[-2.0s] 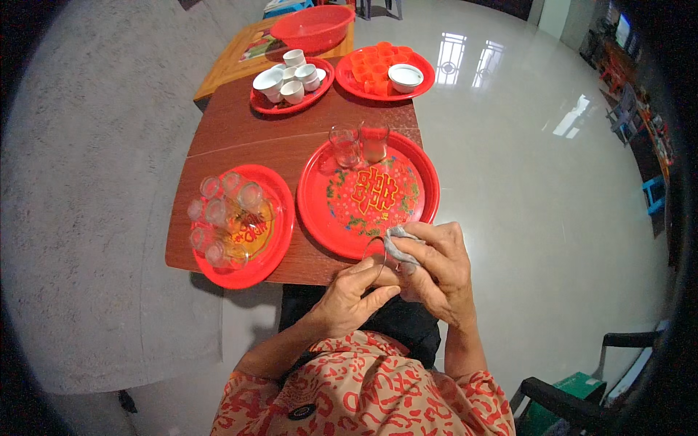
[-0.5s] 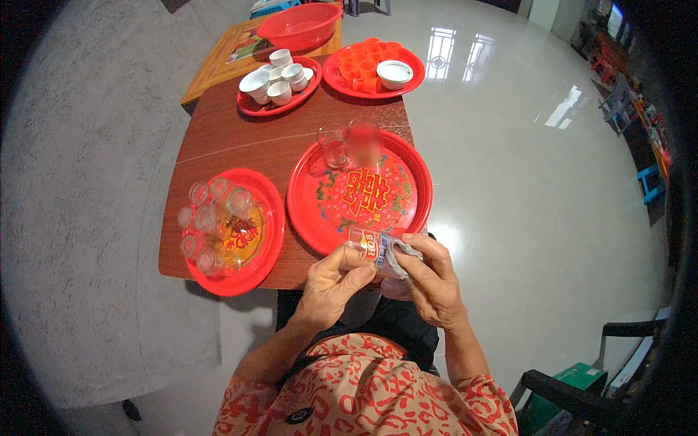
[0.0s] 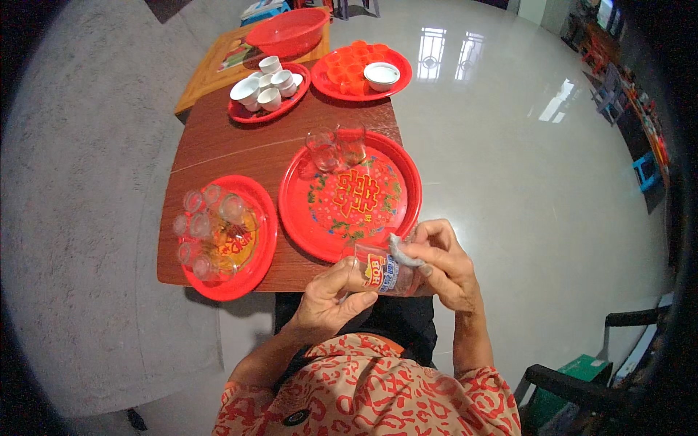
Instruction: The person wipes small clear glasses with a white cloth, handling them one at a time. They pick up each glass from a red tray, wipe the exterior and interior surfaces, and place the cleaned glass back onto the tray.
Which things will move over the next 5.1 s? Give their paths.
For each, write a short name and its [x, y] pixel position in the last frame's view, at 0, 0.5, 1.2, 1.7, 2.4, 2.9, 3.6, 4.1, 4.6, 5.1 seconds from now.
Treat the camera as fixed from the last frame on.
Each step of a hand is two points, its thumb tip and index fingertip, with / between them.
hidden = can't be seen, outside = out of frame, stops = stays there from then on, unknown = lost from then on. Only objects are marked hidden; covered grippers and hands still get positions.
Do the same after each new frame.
clear glass with printed logo: [384, 271] [380, 278] [373, 274] [392, 293] [375, 266] [386, 273] [381, 279] [385, 287] [342, 272] [333, 263]
white cloth: [407, 256] [374, 272] [374, 270] [397, 272] [401, 267] [404, 267] [380, 267] [370, 264] [325, 255] [307, 241]
left hand: [373, 298]/[372, 293] [384, 309]/[389, 293] [378, 294]/[384, 279] [384, 316]/[382, 308] [367, 285]/[370, 273] [377, 297]/[381, 285] [379, 309]/[381, 296] [383, 314]/[383, 300] [350, 298]/[346, 283] [336, 292]/[326, 282]
right hand: [417, 270]/[403, 247] [395, 297]/[376, 274] [387, 297]/[375, 278] [402, 282]/[388, 268] [405, 281]/[400, 258] [413, 282]/[408, 259] [395, 281]/[382, 260] [382, 275]/[373, 256] [341, 268]/[322, 244] [321, 243]/[306, 232]

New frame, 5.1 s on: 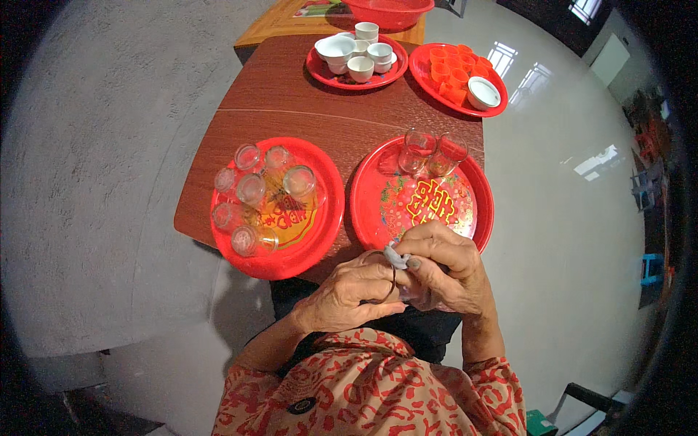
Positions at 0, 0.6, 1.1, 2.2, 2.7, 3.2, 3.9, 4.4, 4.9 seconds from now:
clear glass with printed logo: [406, 282] [403, 288] [391, 266] [419, 261] [431, 271] [424, 244] [428, 257] [432, 279] [439, 298]
white cloth: [397, 258] [390, 261] [417, 271] [445, 285] [464, 267] [437, 292] [463, 270] [445, 297] [453, 280]
left hand: [400, 311]/[394, 300] [394, 311]/[402, 302] [397, 299]/[404, 288] [399, 273]/[393, 274] [409, 282]/[401, 284] [414, 264]/[407, 264] [426, 277]/[420, 280] [433, 308]/[441, 295] [430, 332]/[440, 325]
right hand: [410, 265]/[399, 250] [407, 266]/[395, 252] [424, 286]/[423, 264] [435, 298]/[448, 284] [467, 266]/[467, 240] [466, 253]/[448, 231] [462, 279]/[476, 260] [456, 310]/[457, 294] [466, 291]/[454, 274]

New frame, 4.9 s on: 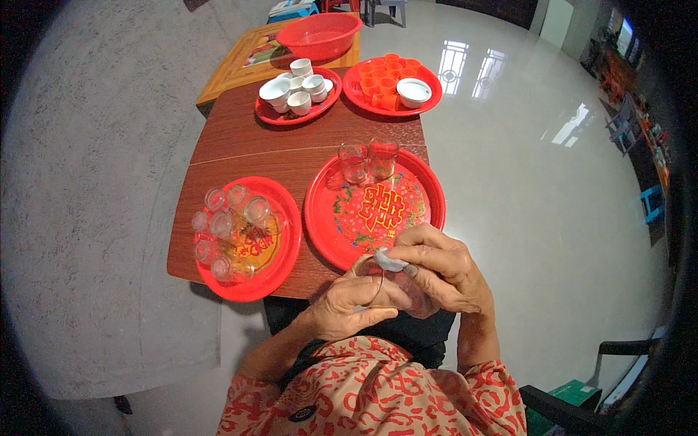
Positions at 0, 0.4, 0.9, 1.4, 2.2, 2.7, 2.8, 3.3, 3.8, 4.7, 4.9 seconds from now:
clear glass with printed logo: [393, 284] [387, 278] [370, 261] [380, 264] [378, 265] [370, 258] [372, 260] [382, 263] [365, 253] [382, 266] [379, 265]
white cloth: [392, 262] [390, 254] [394, 261] [414, 254] [381, 276] [423, 269] [427, 266] [414, 268] [397, 271] [415, 256] [406, 274]
left hand: [393, 319]/[400, 310] [393, 306]/[392, 299] [377, 287]/[368, 288] [380, 289]/[370, 293] [389, 291]/[385, 282] [377, 275]/[366, 282] [387, 281]/[371, 284] [396, 280]/[386, 280] [381, 261]/[373, 263] [390, 286]/[392, 273] [392, 286]/[395, 269]
right hand: [411, 270]/[389, 255] [406, 276]/[394, 250] [411, 285]/[394, 262] [428, 263]/[415, 246] [392, 292]/[383, 273] [441, 229]/[436, 196] [448, 221]/[445, 186] [422, 235]/[423, 198] [400, 268]/[413, 242] [403, 281]/[405, 254] [402, 290]/[403, 269]

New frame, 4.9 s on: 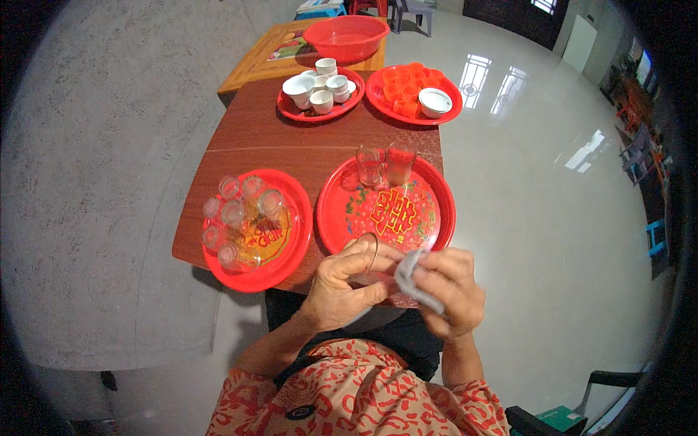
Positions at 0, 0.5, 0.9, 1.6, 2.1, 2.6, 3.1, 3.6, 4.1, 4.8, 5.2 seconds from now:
clear glass with printed logo: [388, 267] [389, 267] [384, 262] [389, 272] [393, 274] [392, 279] [381, 264] [382, 267] [386, 274] [389, 258] [386, 253]
white cloth: [413, 279] [407, 271] [393, 275] [399, 263] [414, 270] [410, 266] [407, 281] [412, 274] [392, 281] [425, 249] [457, 242]
left hand: [398, 289]/[403, 273] [392, 291]/[395, 277] [387, 291]/[394, 271] [387, 296]/[390, 289] [386, 304]/[388, 297] [383, 309]/[383, 303] [377, 287]/[376, 285] [375, 288]/[372, 286] [388, 306]/[380, 299] [389, 283]/[379, 240] [403, 283]/[381, 219]
right hand: [408, 295]/[411, 273] [403, 285]/[403, 259] [394, 298]/[389, 281] [401, 285]/[398, 255] [420, 285]/[410, 260] [419, 280]/[403, 254] [418, 295]/[410, 269] [417, 291]/[409, 263] [406, 297]/[396, 277] [422, 265]/[415, 237] [446, 251]/[445, 230]

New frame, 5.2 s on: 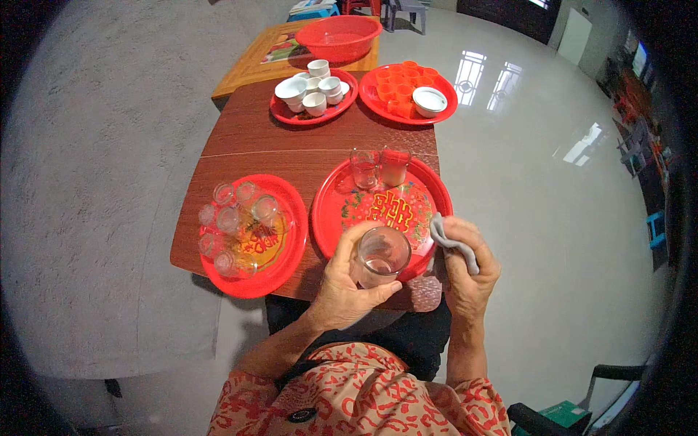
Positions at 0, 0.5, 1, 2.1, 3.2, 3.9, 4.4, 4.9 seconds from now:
clear glass with printed logo: [378, 257] [384, 267] [388, 275] [378, 265] [381, 286] [378, 265] [372, 263] [369, 263]
white cloth: [452, 244] [421, 248] [426, 259] [425, 257] [419, 264] [428, 268] [413, 274] [413, 282]
left hand: [398, 287]/[372, 223] [392, 285]/[381, 238] [388, 294]/[389, 247] [378, 271]/[372, 237] [382, 312]/[396, 261] [379, 283]/[385, 235] [371, 280]/[379, 232] [371, 283]/[377, 232]
right hand: [440, 254]/[439, 233] [407, 251]/[410, 239] [411, 264]/[417, 249] [404, 257]/[414, 252] [405, 268]/[408, 256] [412, 266]/[413, 255] [395, 282]/[399, 265] [412, 286]/[409, 272]

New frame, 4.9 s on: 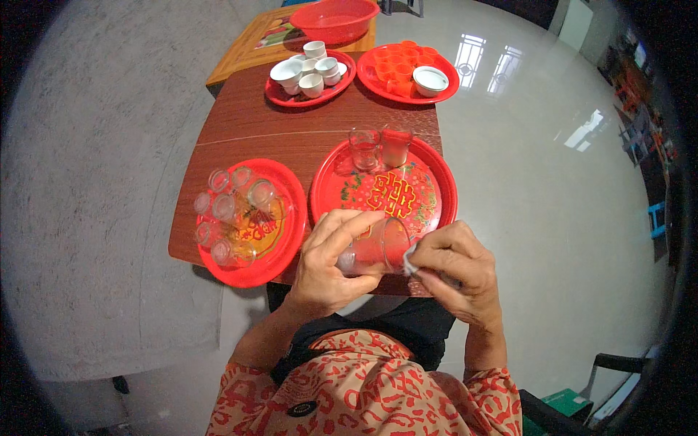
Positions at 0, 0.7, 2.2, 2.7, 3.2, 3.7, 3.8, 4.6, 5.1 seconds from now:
clear glass with printed logo: [373, 247] [376, 249] [242, 232] [241, 231] [246, 223] stops
white cloth: [420, 267] [422, 268] [379, 280] [281, 286] [286, 283] [290, 283] [292, 283] [435, 289] [437, 288]
clear drinking glass: [364, 148] [364, 148] [364, 148] [364, 148] [364, 148] [364, 148] [364, 148] [364, 148] [355, 166]
left hand: [376, 269]/[381, 215] [375, 263]/[381, 215] [251, 252]/[228, 219] [251, 246]/[231, 215] [260, 234]/[240, 204] [254, 241]/[227, 212] [248, 247]/[222, 221] [369, 175]/[340, 139] [363, 175]/[353, 142]
right hand: [419, 271]/[415, 256] [418, 276]/[411, 258] [374, 281]/[368, 268] [276, 290]/[272, 223] [268, 283]/[277, 220] [272, 280]/[280, 226] [274, 279]/[281, 227] [435, 285]/[427, 269] [438, 284]/[431, 267]

